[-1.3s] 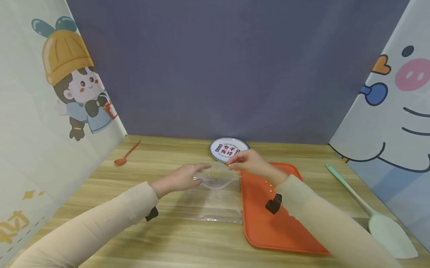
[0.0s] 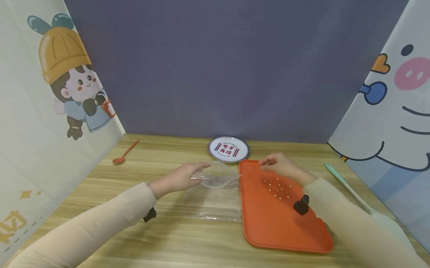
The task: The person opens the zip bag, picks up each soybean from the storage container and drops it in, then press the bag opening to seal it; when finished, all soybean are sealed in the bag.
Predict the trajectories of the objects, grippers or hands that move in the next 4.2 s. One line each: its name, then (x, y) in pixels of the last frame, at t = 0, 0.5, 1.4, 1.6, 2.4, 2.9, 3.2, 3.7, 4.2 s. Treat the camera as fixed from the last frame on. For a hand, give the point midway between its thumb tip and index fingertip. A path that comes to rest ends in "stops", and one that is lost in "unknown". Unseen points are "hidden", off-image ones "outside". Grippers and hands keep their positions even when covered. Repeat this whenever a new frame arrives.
small yellow soybean: (277, 179) (277, 179) (278, 179) (277, 179) (252, 162) (232, 164) (226, 164) hidden hidden
right hand: (261, 167) (279, 176) (280, 180) (278, 177) (254, 163) (234, 166) (228, 167) (239, 164) (263, 168)

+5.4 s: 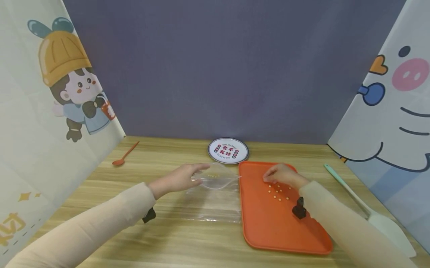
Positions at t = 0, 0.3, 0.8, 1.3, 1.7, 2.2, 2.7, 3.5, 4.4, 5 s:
small yellow soybean: (265, 180) (264, 172) (247, 163) (225, 164) (222, 165) hidden hidden hidden hidden hidden
small yellow soybean: (290, 188) (290, 188) (290, 188) (290, 188) (290, 188) (290, 188) (290, 188) (290, 188) (290, 189) (281, 180)
right hand: (266, 180) (266, 171) (249, 164) (227, 166) (224, 167) (237, 166) (262, 167) (291, 185) (292, 191) (282, 182)

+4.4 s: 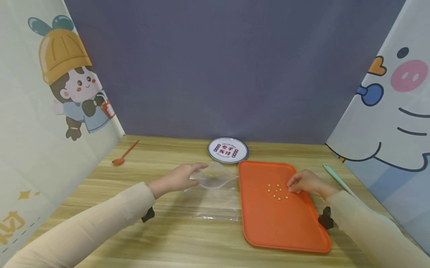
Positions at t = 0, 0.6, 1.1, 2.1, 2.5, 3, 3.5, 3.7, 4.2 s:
small yellow soybean: (290, 188) (280, 180) (262, 173) (221, 164) (219, 164) hidden hidden hidden hidden
right hand: (292, 191) (282, 182) (263, 173) (223, 167) (222, 167) (244, 166) (266, 171) (274, 175) (285, 185)

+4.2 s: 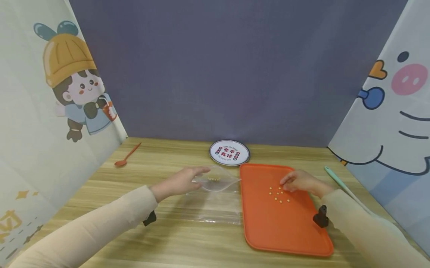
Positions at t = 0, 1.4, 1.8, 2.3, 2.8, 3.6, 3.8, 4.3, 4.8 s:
small yellow soybean: (282, 192) (281, 176) (274, 165) (256, 160) (229, 165) hidden hidden hidden hidden
right hand: (285, 188) (283, 175) (275, 165) (257, 161) (231, 167) (231, 167) (239, 166) (261, 169) (274, 177)

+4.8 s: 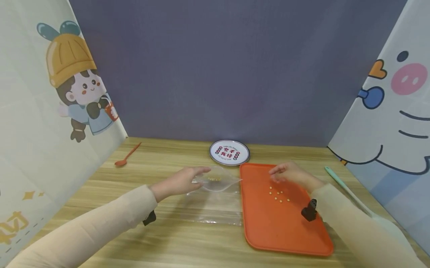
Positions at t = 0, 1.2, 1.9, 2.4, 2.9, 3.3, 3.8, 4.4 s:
small yellow soybean: (271, 188) (271, 187) (270, 176) (254, 165) (227, 170) (218, 172) hidden hidden
right hand: (273, 177) (272, 189) (272, 178) (254, 166) (229, 171) (221, 173) (229, 170) (255, 167)

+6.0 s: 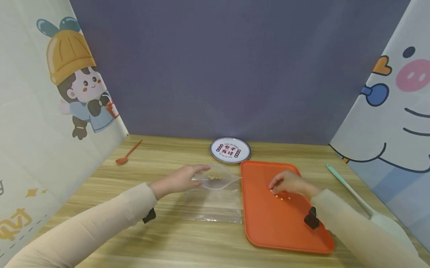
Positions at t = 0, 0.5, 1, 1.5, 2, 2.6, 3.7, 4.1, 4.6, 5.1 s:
small yellow soybean: (271, 190) (272, 186) (265, 169) (240, 164) (225, 166) hidden hidden hidden hidden hidden
small yellow soybean: hidden hidden hidden hidden hidden hidden (281, 189) (280, 188) (281, 187) (277, 178)
right hand: (273, 193) (274, 187) (267, 170) (242, 165) (227, 168) (238, 167) (284, 186) (283, 191) (284, 189) (279, 180)

